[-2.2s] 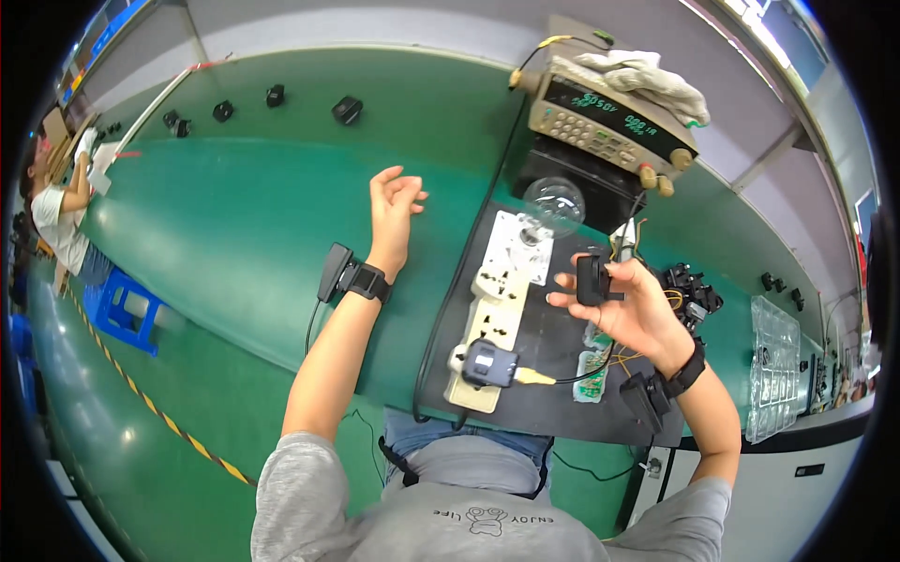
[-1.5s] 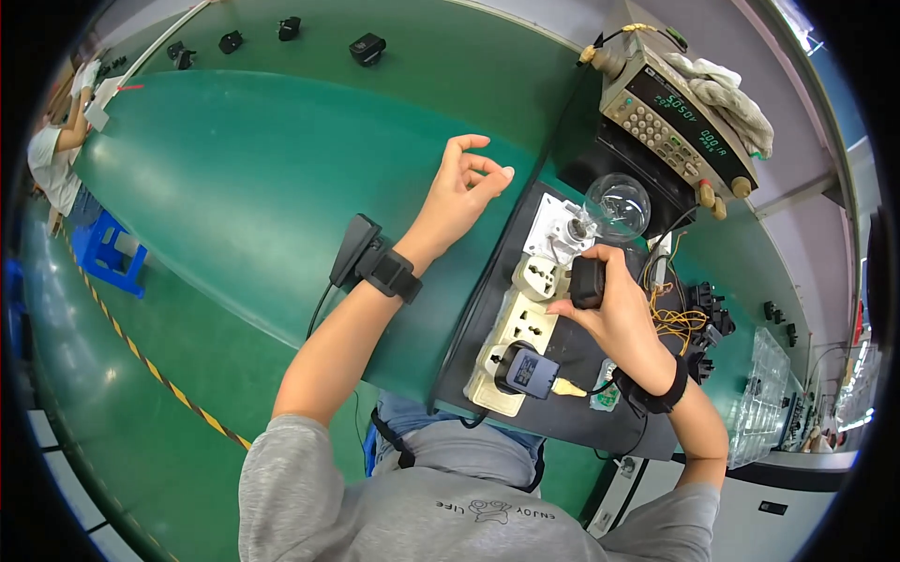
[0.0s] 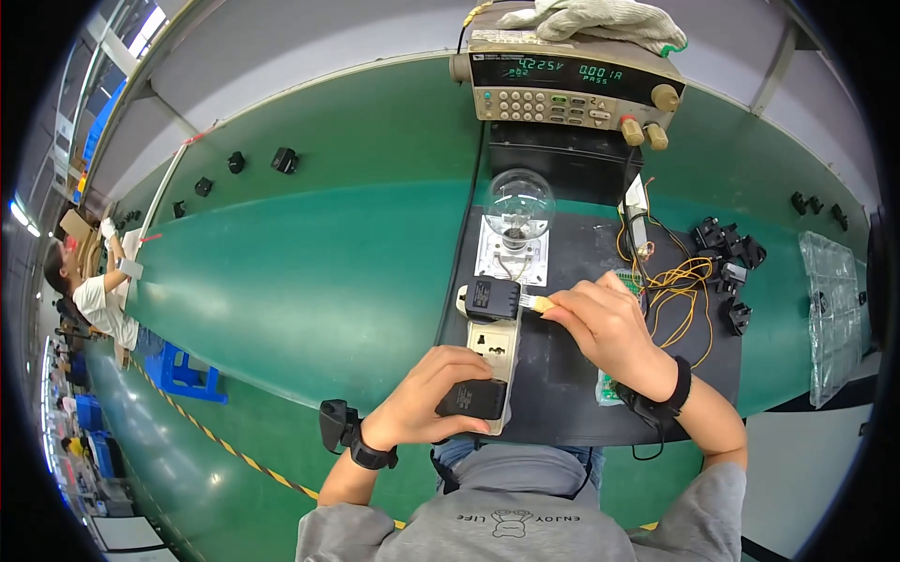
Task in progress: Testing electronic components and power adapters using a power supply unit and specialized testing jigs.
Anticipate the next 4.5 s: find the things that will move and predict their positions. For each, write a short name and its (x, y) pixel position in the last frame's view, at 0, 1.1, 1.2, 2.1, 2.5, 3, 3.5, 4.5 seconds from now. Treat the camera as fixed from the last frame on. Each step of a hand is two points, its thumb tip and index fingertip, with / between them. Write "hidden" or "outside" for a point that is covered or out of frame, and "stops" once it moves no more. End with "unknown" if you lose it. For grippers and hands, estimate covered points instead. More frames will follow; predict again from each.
black power adapter: (474, 399) (402, 187) (401, 168) (285, 182) stops
black power adapter: (494, 298) (494, 298) (494, 298) (494, 298) (494, 298) (494, 298) (495, 297) (417, 265)
black power adapter: (735, 316) (735, 316) (735, 312) (472, 389) stops
test cable with yellow USB plug: (539, 303) (538, 306) (538, 306) (538, 306) (538, 306) (538, 306) (545, 381) (524, 398)
left hand: (490, 434)/(485, 376) (404, 195)/(386, 172) (411, 177)/(389, 155) (420, 210)/(397, 197) (428, 206)/(410, 195) (455, 230)/(446, 201) (508, 332)/(520, 280) (445, 293)/(432, 233)
right hand: (553, 314)/(558, 302) (727, 334)/(751, 280) (725, 340)/(748, 290) (522, 413)/(496, 375) (524, 416)/(494, 372) (512, 415)/(493, 373) (563, 391)/(568, 364) (640, 337)/(643, 300)

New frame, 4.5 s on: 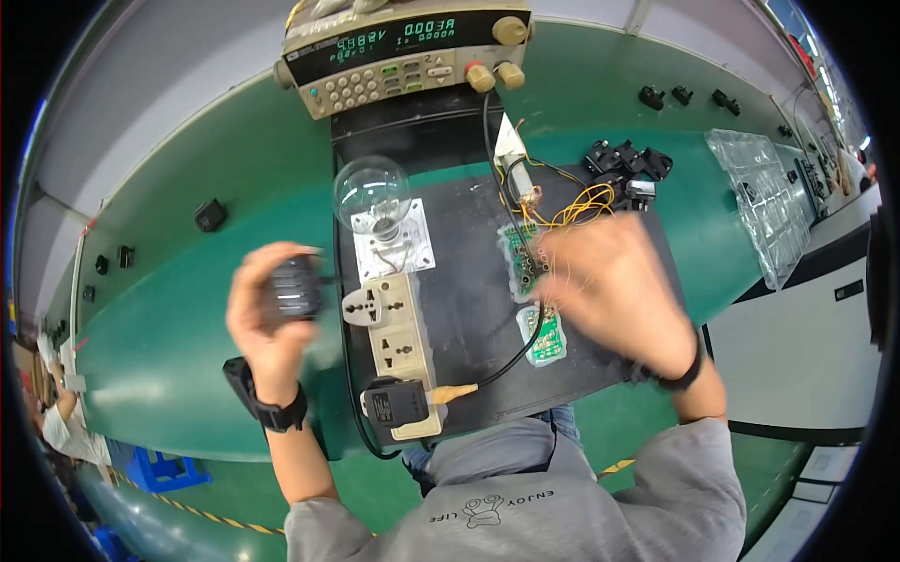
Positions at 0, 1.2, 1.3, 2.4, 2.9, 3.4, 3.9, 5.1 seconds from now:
black power adapter: (291, 288) (198, 215) stops
black power adapter: (397, 403) (397, 403) (397, 403) (383, 417) (343, 356) (251, 173) (169, 229) (169, 229)
black power adapter: hidden (443, 274) (422, 283) (390, 293) stops
black power adapter: hidden hidden hidden hidden hidden (635, 202) (619, 181) (402, 402)
test cable with yellow USB plug: (451, 393) (451, 393) (451, 393) (462, 294) (432, 288) (442, 289) stops
left hand: (332, 307)/(303, 247) (306, 225)/(285, 218) (318, 230)/(297, 220) (427, 429)/(409, 371) (386, 365)/(375, 307) (261, 174)/(231, 172) (262, 207)/(238, 208) (295, 220)/(276, 215)
right hand: (564, 289)/(556, 249) (483, 294)/(454, 236) (455, 305)/(426, 249) (497, 301)/(493, 284) (454, 298)/(450, 281) (641, 224)/(640, 183) (610, 195)/(627, 183) (453, 401)/(385, 375)

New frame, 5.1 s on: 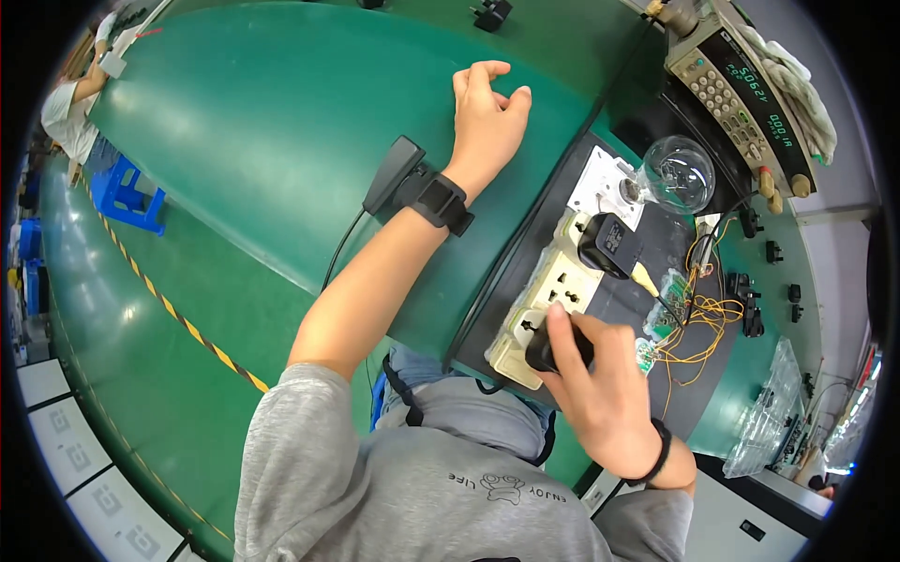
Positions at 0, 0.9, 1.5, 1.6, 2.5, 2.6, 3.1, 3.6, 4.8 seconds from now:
black power adapter: (610, 244) (616, 206) (510, 80) (512, 65) (489, 21) stops
black power adapter: (558, 347) (560, 345) (560, 345) (560, 345) (560, 345) (560, 345) (560, 345) (560, 345) (546, 364)
black power adapter: hidden hidden hidden hidden (769, 219) (781, 239) (646, 289) (605, 240) (611, 245)
test cable with yellow USB plug: (644, 278) (592, 363) (589, 367) (589, 368) (598, 366) (598, 366) (598, 366) (598, 366) (635, 277)
left hand: (523, 94)/(502, 72) (623, 257)/(648, 193) (549, 99)/(518, 68) (551, 83)/(518, 51) (514, 39)/(465, 7) (513, 37)/(466, 10) (516, 81)/(511, 72) (544, 112)/(539, 112) (531, 435)/(560, 319)
right hand: (563, 368)/(552, 309) (594, 377)/(599, 351) (583, 381)/(593, 355) (583, 384)/(598, 355) (762, 226)/(762, 215) (774, 254)/(773, 239) (656, 282)/(641, 234) (606, 267)/(605, 209) (627, 293)/(633, 279)

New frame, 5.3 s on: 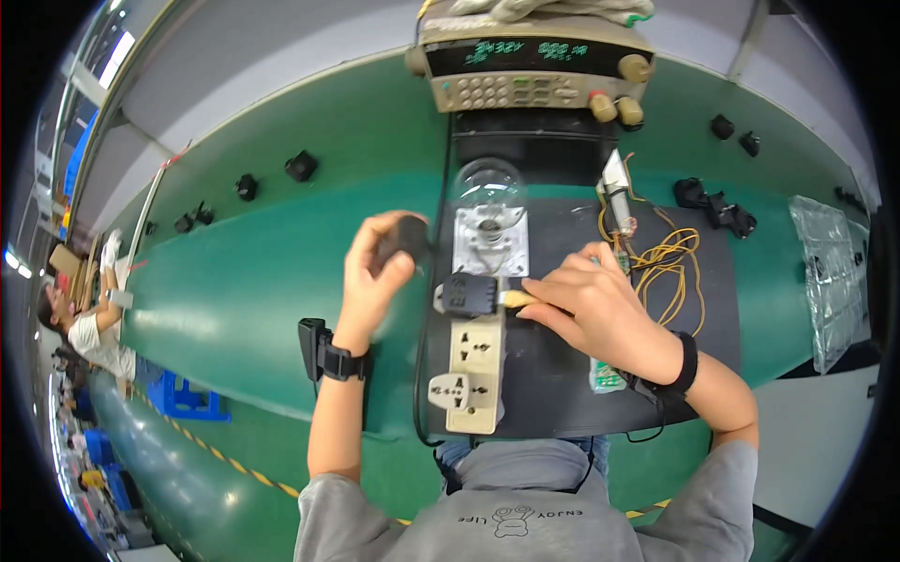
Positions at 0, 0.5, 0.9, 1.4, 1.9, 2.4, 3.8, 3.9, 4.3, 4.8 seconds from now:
black power adapter: (404, 244) (365, 168) (289, 180) stops
black power adapter: (470, 295) (470, 295) (470, 295) (470, 295) (470, 295) (475, 290) (364, 186) (364, 175) (364, 148) (330, 161)
black power adapter: hidden hidden (640, 143) (507, 366) (456, 399) stops
test cable with yellow USB plug: (515, 298) (521, 297) (521, 297) (521, 297) (521, 297) (538, 299) (513, 397) stops
left hand: (412, 255)/(403, 225) (378, 161)/(350, 153) (368, 163)/(335, 166) (360, 185)/(335, 182) (364, 195)/(355, 194) (496, 326)/(497, 272) (390, 180)/(359, 172) (386, 172)/(354, 168) (381, 140)/(346, 155) (362, 154)/(337, 165)
right hand: (540, 307)/(541, 284) (614, 111)/(623, 110) (635, 130)/(635, 128) (563, 392)/(581, 352) (524, 408)/(470, 391) (567, 306)/(564, 295) (691, 133)/(684, 97) (672, 124)/(643, 94) (665, 124)/(666, 126) (662, 148)/(670, 127)

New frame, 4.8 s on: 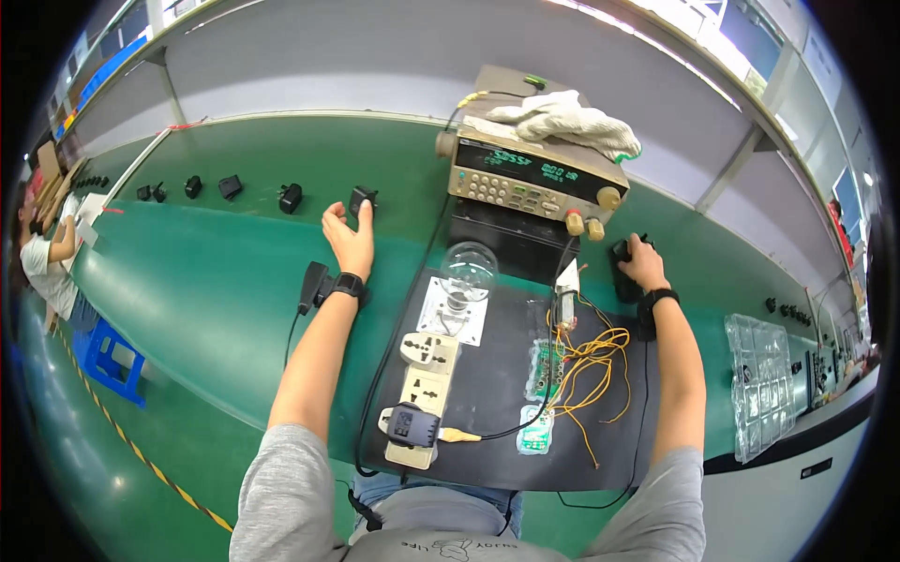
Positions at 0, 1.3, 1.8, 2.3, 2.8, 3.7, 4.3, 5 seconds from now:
black power adapter: (412, 426) (412, 426) (410, 432) (391, 433) (390, 341) (384, 204) (298, 185) (298, 185)
black power adapter: (624, 250) (429, 348) stops
black power adapter: hidden hidden hidden hidden hidden hidden (605, 259) (441, 426)
test cable with yellow USB plug: (457, 436) (457, 436) (450, 439) (471, 362) stops
left hand: (368, 204)/(340, 204) (378, 250)/(359, 244) (429, 455)/(425, 421) (413, 479)/(409, 415) (407, 376)/(400, 341) (387, 211)/(368, 199) (360, 212)/(334, 200) (350, 262)/(336, 252)
right hand: (621, 265)/(632, 248) (457, 372)/(430, 324) (480, 452)/(474, 410) (489, 375)/(485, 357) (491, 378)/(487, 357) (601, 257)/(612, 238) (609, 270)/(617, 253) (460, 445)/(427, 403)

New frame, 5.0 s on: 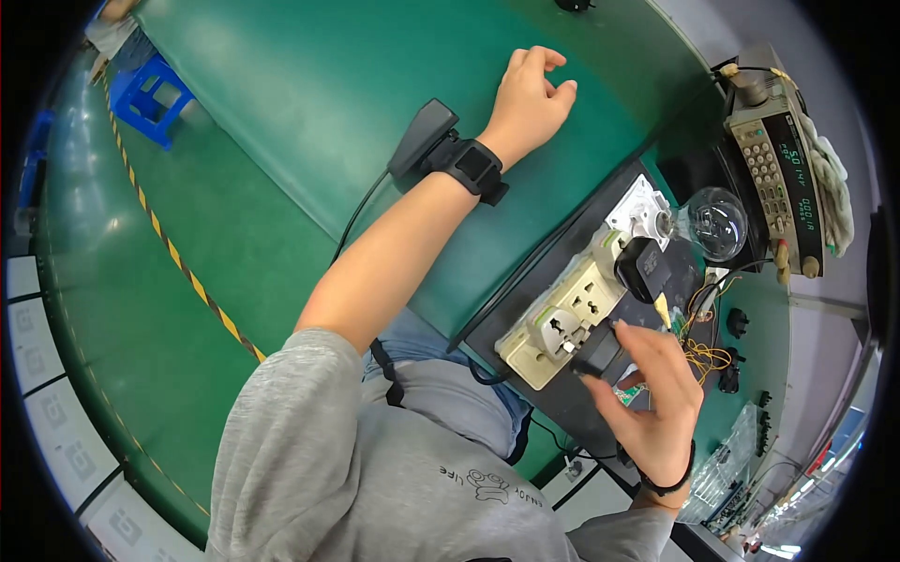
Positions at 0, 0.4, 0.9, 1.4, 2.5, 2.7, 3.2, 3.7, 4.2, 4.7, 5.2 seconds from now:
black power adapter: (643, 267) (643, 267) (643, 267) (648, 263) (630, 75) (604, 81) (633, 50) (604, 21) stops
black power adapter: (600, 351) (581, 346) stops
black power adapter: hidden hidden (746, 364) (746, 364) (746, 364) (746, 364) (727, 365) (747, 359) (683, 280) (644, 255) (648, 264)
test cable with yellow USB plug: (662, 309) (662, 309) (662, 309) (598, 381) (593, 373) (597, 373) (610, 374) (610, 374) (610, 374) (610, 374) (597, 373)
left hand: (571, 87)/(557, 65) (609, 119)/(594, 100) (620, 263)/(643, 231) (604, 287)/(642, 250) (600, 70)/(577, 50) (581, 74)/(553, 52) (605, 53)/(597, 19) (581, 45)/(551, 3) (585, 96)/(568, 63) (630, 117)/(612, 86) (569, 375)/(602, 335)
right hand: (601, 382)/(619, 325) (572, 383)/(599, 320) (633, 337)/(666, 307) (595, 397)/(612, 377) (579, 389)/(603, 368) (583, 389)/(606, 365) (712, 383)/(743, 356) (726, 373)/(771, 347) (662, 306)/(714, 242) (638, 288)/(652, 234) (586, 396)/(606, 372)

